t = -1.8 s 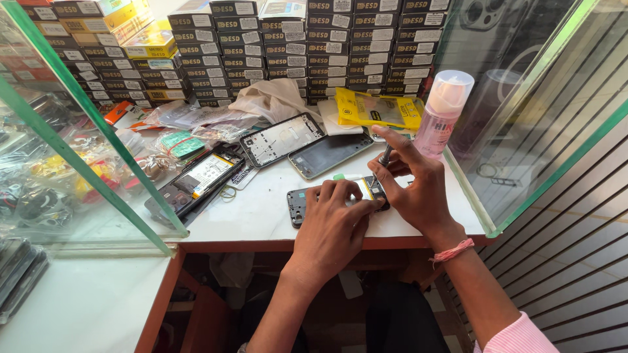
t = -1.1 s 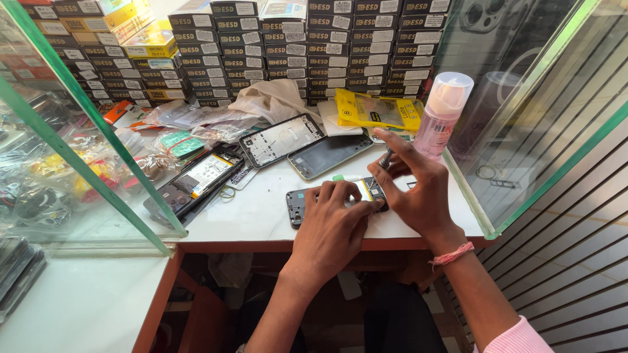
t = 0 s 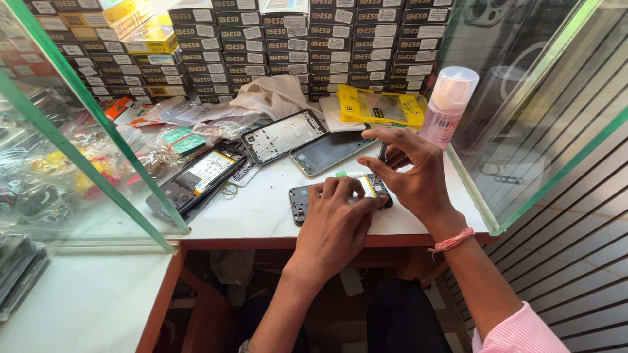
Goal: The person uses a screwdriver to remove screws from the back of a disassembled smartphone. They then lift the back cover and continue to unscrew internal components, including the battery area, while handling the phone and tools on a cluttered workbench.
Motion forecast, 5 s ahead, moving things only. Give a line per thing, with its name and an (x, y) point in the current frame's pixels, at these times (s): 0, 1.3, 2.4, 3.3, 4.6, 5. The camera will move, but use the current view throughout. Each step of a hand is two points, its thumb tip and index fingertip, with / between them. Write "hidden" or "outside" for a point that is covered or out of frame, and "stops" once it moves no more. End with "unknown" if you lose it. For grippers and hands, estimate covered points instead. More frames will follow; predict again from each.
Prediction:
small grey precision screwdriver: (382, 157) (428, 133) (426, 141) (423, 159) (417, 175) (435, 168)
right hand: (360, 161)/(365, 130) (410, 143)/(445, 99) (418, 147)/(442, 100) (423, 154)/(437, 126) (417, 175)/(424, 144) (434, 166)/(448, 140)

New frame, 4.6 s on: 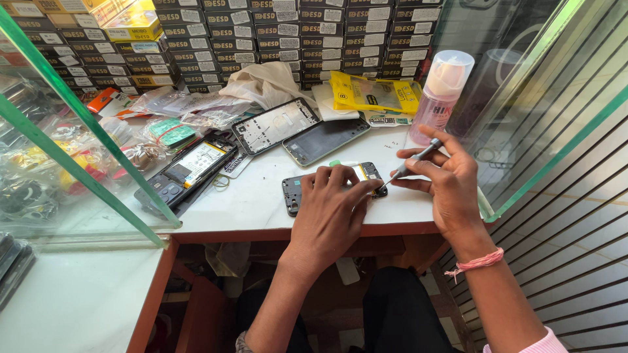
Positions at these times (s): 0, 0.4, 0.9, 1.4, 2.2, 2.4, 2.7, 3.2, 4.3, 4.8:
small grey precision screwdriver: (412, 162) (430, 154) (424, 156) (410, 164) (409, 164) (409, 164) (409, 165) (390, 162) (393, 159) (394, 158)
left hand: (364, 201)/(376, 184) (363, 202)/(381, 185) (360, 205)/(384, 190) (368, 198)/(366, 174) (368, 199)/(365, 177) (366, 199)/(373, 181) (365, 200)/(377, 184) stops
right hand: (412, 161)/(419, 129) (430, 152)/(444, 125) (423, 154)/(436, 126) (411, 164)/(417, 133) (408, 164)/(415, 133) (409, 164)/(414, 133) (406, 163)/(415, 132) (375, 170)/(378, 128) (382, 163)/(380, 126) (375, 166)/(379, 128)

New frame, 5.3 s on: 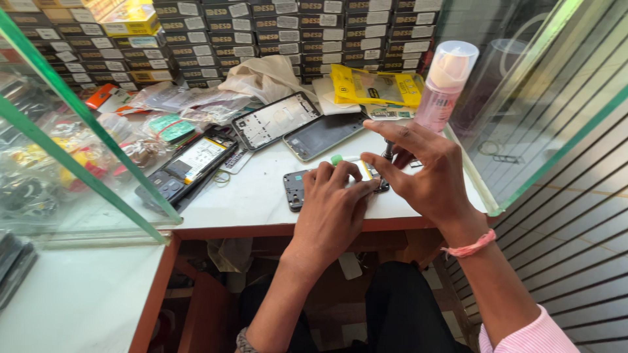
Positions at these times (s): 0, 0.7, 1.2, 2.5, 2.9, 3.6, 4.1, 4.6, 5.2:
small grey precision screwdriver: (389, 152) (387, 153) (391, 153) (396, 156) (441, 148) (414, 162) (407, 158) (392, 163) (409, 160)
right hand: (366, 158)/(368, 121) (382, 165)/(367, 127) (370, 162)/(371, 123) (377, 175)/(378, 130) (415, 148)/(443, 132) (408, 163)/(416, 141) (397, 161)/(406, 127) (388, 170)/(392, 146) (402, 163)/(406, 151)

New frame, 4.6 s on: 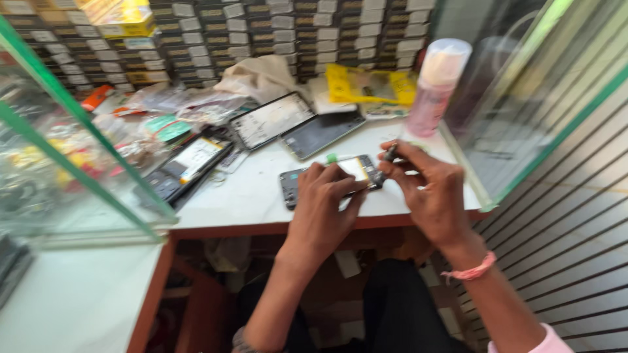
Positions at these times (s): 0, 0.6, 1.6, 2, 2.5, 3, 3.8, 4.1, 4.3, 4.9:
small grey precision screwdriver: (387, 160) (403, 157) (424, 155) (419, 109) (403, 105) (413, 112) (418, 144) (413, 149) (411, 152) (401, 140)
right hand: (383, 167)/(386, 144) (397, 160)/(401, 148) (410, 157)/(423, 143) (411, 114)/(416, 96) (394, 111)/(404, 75) (408, 115)/(428, 74) (413, 142)/(432, 109) (408, 149)/(426, 115) (408, 152)/(421, 119) (398, 140)/(416, 112)

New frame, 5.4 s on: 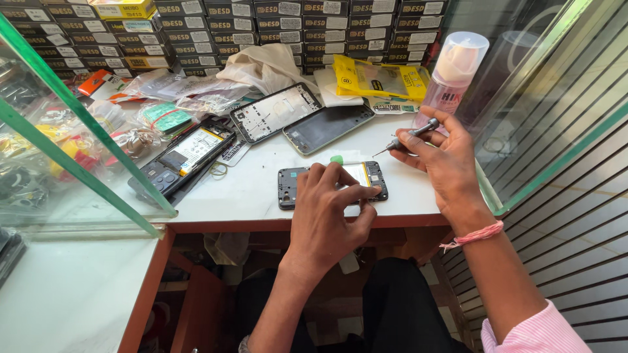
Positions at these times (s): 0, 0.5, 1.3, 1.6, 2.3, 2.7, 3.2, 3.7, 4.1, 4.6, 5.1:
small grey precision screwdriver: (407, 137) (400, 139) (401, 140) (401, 141) (390, 132) (377, 127) stops
left hand: (366, 203)/(376, 192) (367, 204)/(377, 193) (367, 205)/(375, 194) (367, 200)/(377, 193) (367, 205)/(378, 193) (369, 205)/(356, 161) (372, 203)/(357, 161) (372, 203)/(358, 160) (371, 202)/(356, 162) stops
right hand: (403, 136)/(420, 110) (397, 137)/(411, 112) (396, 138)/(412, 113) (396, 138)/(414, 113) (376, 138)/(390, 87) (358, 137)/(363, 92) (373, 127)/(383, 88) (375, 126)/(381, 92) (380, 126)/(385, 88) (379, 126)/(372, 88) (372, 129)/(375, 83)

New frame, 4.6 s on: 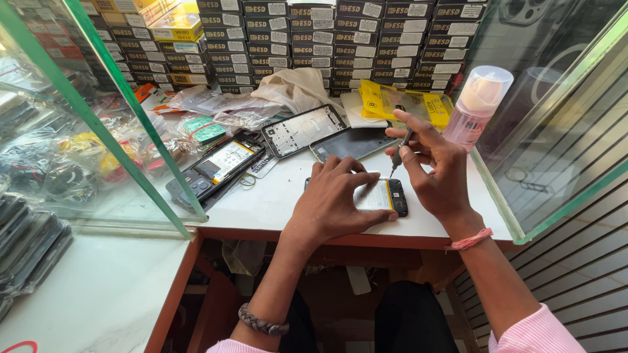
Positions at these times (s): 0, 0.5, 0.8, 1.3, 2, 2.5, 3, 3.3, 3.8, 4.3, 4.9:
small grey precision screwdriver: (401, 149) (405, 150) (405, 151) (405, 150) (405, 150) (407, 152) (404, 153) (404, 152) (403, 152) (405, 150) (466, 129)
right hand: (404, 150)/(399, 115) (396, 152)/(402, 110) (404, 154)/(405, 113) (405, 158)/(406, 118) (405, 155)/(407, 109) (412, 160)/(411, 110) (392, 155)/(401, 120) (398, 154)/(402, 116) (395, 158)/(400, 122) (391, 159)/(400, 120) (451, 130)/(492, 99)

